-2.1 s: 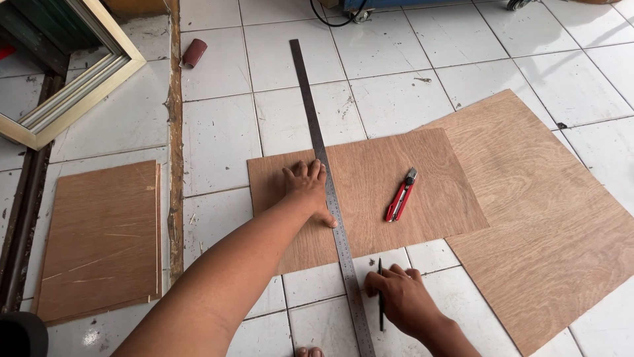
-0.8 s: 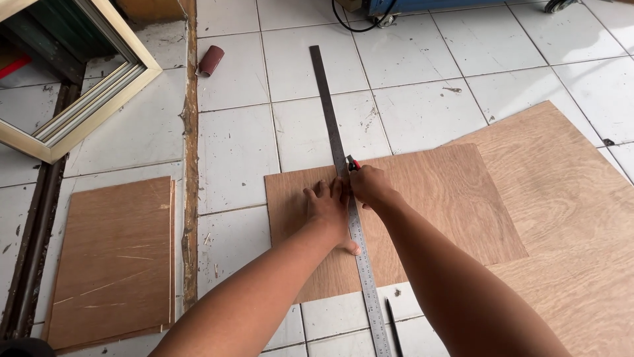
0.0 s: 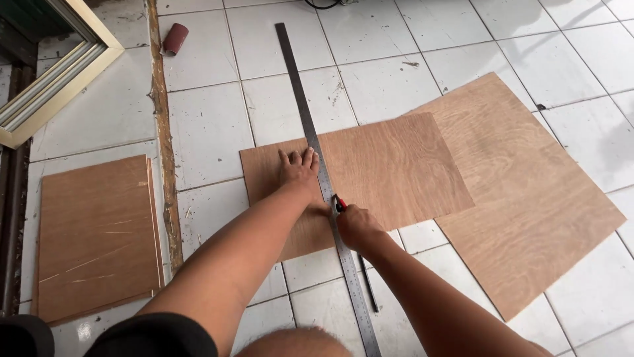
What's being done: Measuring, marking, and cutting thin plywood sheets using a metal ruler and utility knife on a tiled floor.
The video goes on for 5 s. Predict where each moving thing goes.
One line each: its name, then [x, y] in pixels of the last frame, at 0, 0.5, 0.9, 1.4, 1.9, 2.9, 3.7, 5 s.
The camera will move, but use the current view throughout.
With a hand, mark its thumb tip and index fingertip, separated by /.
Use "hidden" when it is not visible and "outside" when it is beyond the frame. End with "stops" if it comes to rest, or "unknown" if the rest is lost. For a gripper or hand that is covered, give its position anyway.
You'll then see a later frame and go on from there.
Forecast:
long metal ruler: [326, 188] [326, 198] [317, 201] [304, 180] [300, 166] [310, 198] [312, 186] [337, 179]
red utility knife: [340, 204] [359, 270] [369, 242] [328, 145] [322, 130] [352, 236] [315, 182] [342, 174]
small rectangular plywood piece: hidden hidden hidden hidden hidden hidden [270, 191] [195, 177]
left hand: [328, 213]/[316, 156] [330, 220]/[316, 158] [323, 245]/[324, 193] [316, 238]/[318, 195] [314, 232]/[315, 192] [319, 235]/[317, 200] [293, 247]/[285, 213] [153, 180]/[150, 172]
right hand: [345, 222]/[351, 223] [364, 285]/[366, 292] [368, 249]/[372, 267] [328, 154]/[334, 163] [325, 138]/[330, 145] [356, 251]/[363, 255] [307, 202]/[327, 189] [323, 199]/[348, 178]

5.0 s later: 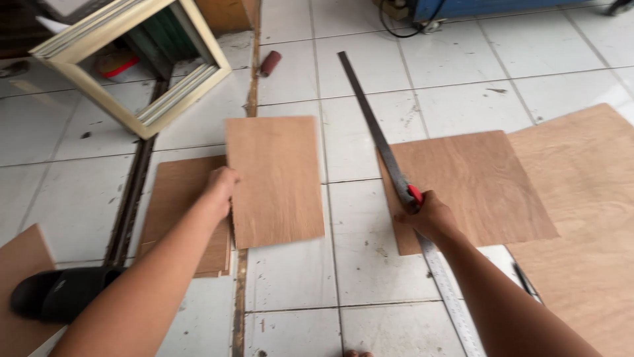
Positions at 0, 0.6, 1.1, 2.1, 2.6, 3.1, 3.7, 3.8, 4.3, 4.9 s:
long metal ruler: [408, 201] [404, 197] [403, 198] [470, 225] [471, 231] [498, 229] [494, 227] [494, 227] [490, 231] [482, 228]
red utility knife: [415, 195] [418, 199] [417, 195] [546, 226] [525, 224] [444, 284] stops
black pencil: [525, 281] [525, 281] [525, 281] [525, 281] [525, 281] [503, 274] [478, 268] [469, 246] [445, 227] [454, 204]
reddish plywood sheet: [466, 190] [466, 190] [466, 190] [375, 186] [376, 176] stops
small rectangular plywood piece: [275, 180] [179, 218] stops
left hand: [242, 179]/[239, 172] [134, 202]/[134, 208] [274, 205]/[271, 182] [319, 233]/[310, 218] [314, 227]/[296, 213] [320, 223]/[299, 204] [328, 204]/[305, 195] [327, 205]/[305, 196] [329, 204]/[312, 200] [328, 203]/[314, 198]
right hand: [392, 218]/[420, 202] [398, 222]/[422, 212] [406, 215]/[416, 221] [528, 230]/[565, 249] [510, 235]/[521, 223] [491, 280]/[498, 261] [482, 268]/[475, 257] [475, 258]/[471, 236] [448, 235]/[453, 227] [454, 204]/[451, 202]

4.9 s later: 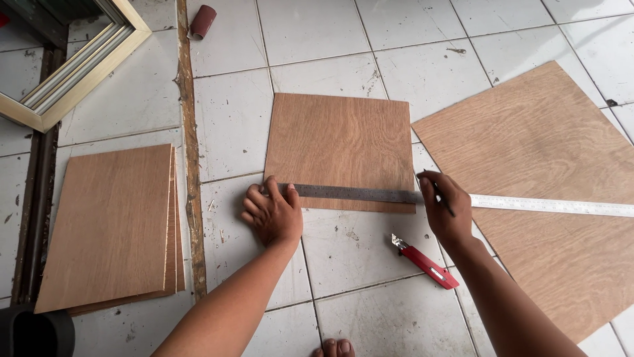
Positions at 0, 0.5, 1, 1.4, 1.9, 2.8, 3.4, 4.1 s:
long metal ruler: [451, 199] [432, 197] [430, 194] [429, 195] [431, 194] [466, 183] [436, 183] [431, 176]
black pencil: [441, 196] [384, 164] [383, 161] [381, 162] [379, 165] [463, 189] [444, 195] [422, 175]
reddish plywood sheet: [340, 151] [340, 151] [340, 151] [340, 151] [340, 151] [341, 151] [334, 218] [332, 222]
left hand: [290, 188]/[273, 183] [293, 185]/[276, 181] [293, 186]/[278, 185] [293, 185]/[277, 185] [293, 186]/[278, 186] [345, 218]/[341, 203] [346, 278]/[332, 245] [277, 172]/[251, 180]
right hand: [424, 178]/[420, 175] [360, 160]/[359, 173] [361, 158]/[360, 175] [355, 165]/[364, 184] [356, 163]/[367, 183] [431, 182]/[430, 171] [417, 191]/[417, 174] [405, 183]/[402, 168]

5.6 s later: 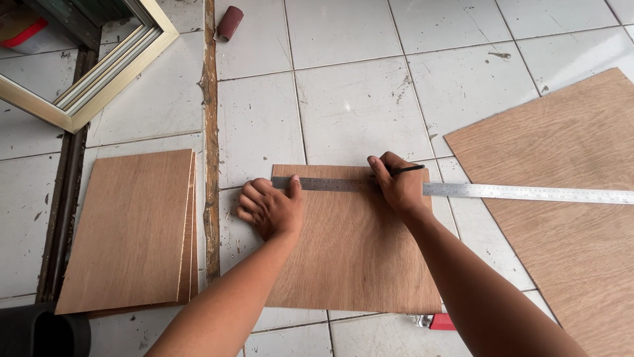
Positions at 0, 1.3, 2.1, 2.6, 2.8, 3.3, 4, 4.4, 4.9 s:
long metal ruler: [451, 189] [457, 190] [456, 190] [472, 191] [482, 195] [509, 223] [356, 217] stops
black pencil: [401, 171] [394, 171] [392, 175] [461, 180] [547, 208] [567, 248] [499, 221] [457, 205] [470, 230]
reddish plywood sheet: [352, 236] [352, 236] [352, 236] [352, 236] [348, 241] [359, 212] [345, 209] [349, 216] [349, 216]
left hand: [293, 180]/[269, 187] [292, 179]/[269, 187] [292, 179]/[269, 186] [294, 180]/[270, 186] [342, 238]/[328, 216] [367, 285]/[372, 221] [351, 269]/[332, 219] [357, 276]/[352, 239] [361, 276]/[355, 235]
right hand: [372, 160]/[377, 174] [362, 163]/[370, 177] [361, 165]/[370, 177] [440, 152]/[432, 153] [514, 207]/[524, 186] [537, 242]/[537, 239] [353, 202]/[353, 188] [457, 234]/[458, 227] [444, 339]/[439, 325]

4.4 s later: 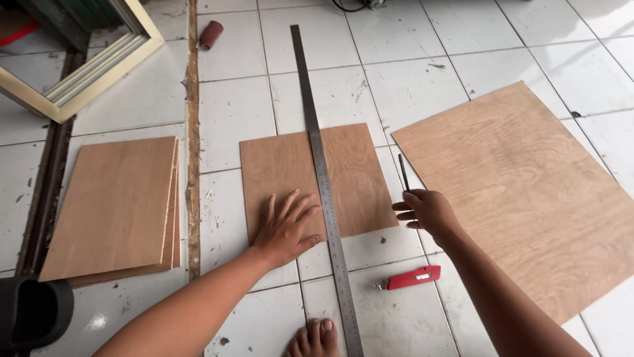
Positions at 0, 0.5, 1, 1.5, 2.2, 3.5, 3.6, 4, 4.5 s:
long metal ruler: [324, 188] [324, 188] [322, 184] [320, 177] [320, 176] [319, 186] stops
red utility knife: [411, 278] [395, 275] [339, 268] [339, 272] [339, 275] [338, 280] stops
black pencil: [404, 177] [415, 197] stops
left hand: [324, 237]/[320, 209] [328, 240]/[322, 206] [319, 200]/[313, 165] [323, 192]/[313, 155] [325, 194]/[312, 152] [322, 208]/[311, 155] [322, 208]/[311, 155] [322, 210]/[312, 155] [323, 213]/[312, 155]
right hand: [403, 195]/[406, 194] [398, 286]/[394, 277] [335, 282]/[337, 247] [338, 281]/[337, 254] [339, 284]/[338, 264] stops

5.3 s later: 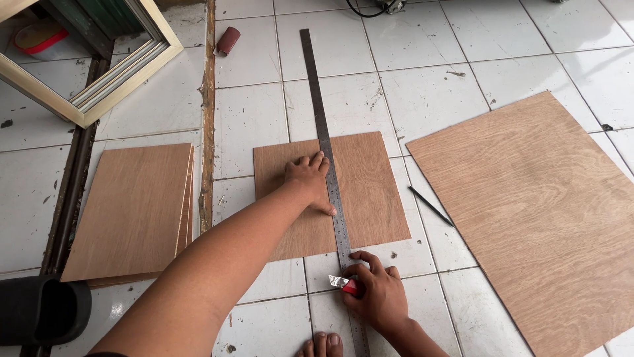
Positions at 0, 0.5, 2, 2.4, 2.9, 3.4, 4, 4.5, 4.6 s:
long metal ruler: [333, 190] [333, 190] [334, 191] [335, 189] [334, 180] [333, 174] [335, 180] stops
red utility knife: [349, 286] [349, 286] [350, 285] [351, 283] [381, 222] [373, 195] stops
right hand: [348, 291]/[349, 276] [348, 291]/[349, 275] [349, 290]/[350, 274] [350, 290]/[351, 271] [374, 214]/[366, 217] [369, 179]/[361, 191] stops

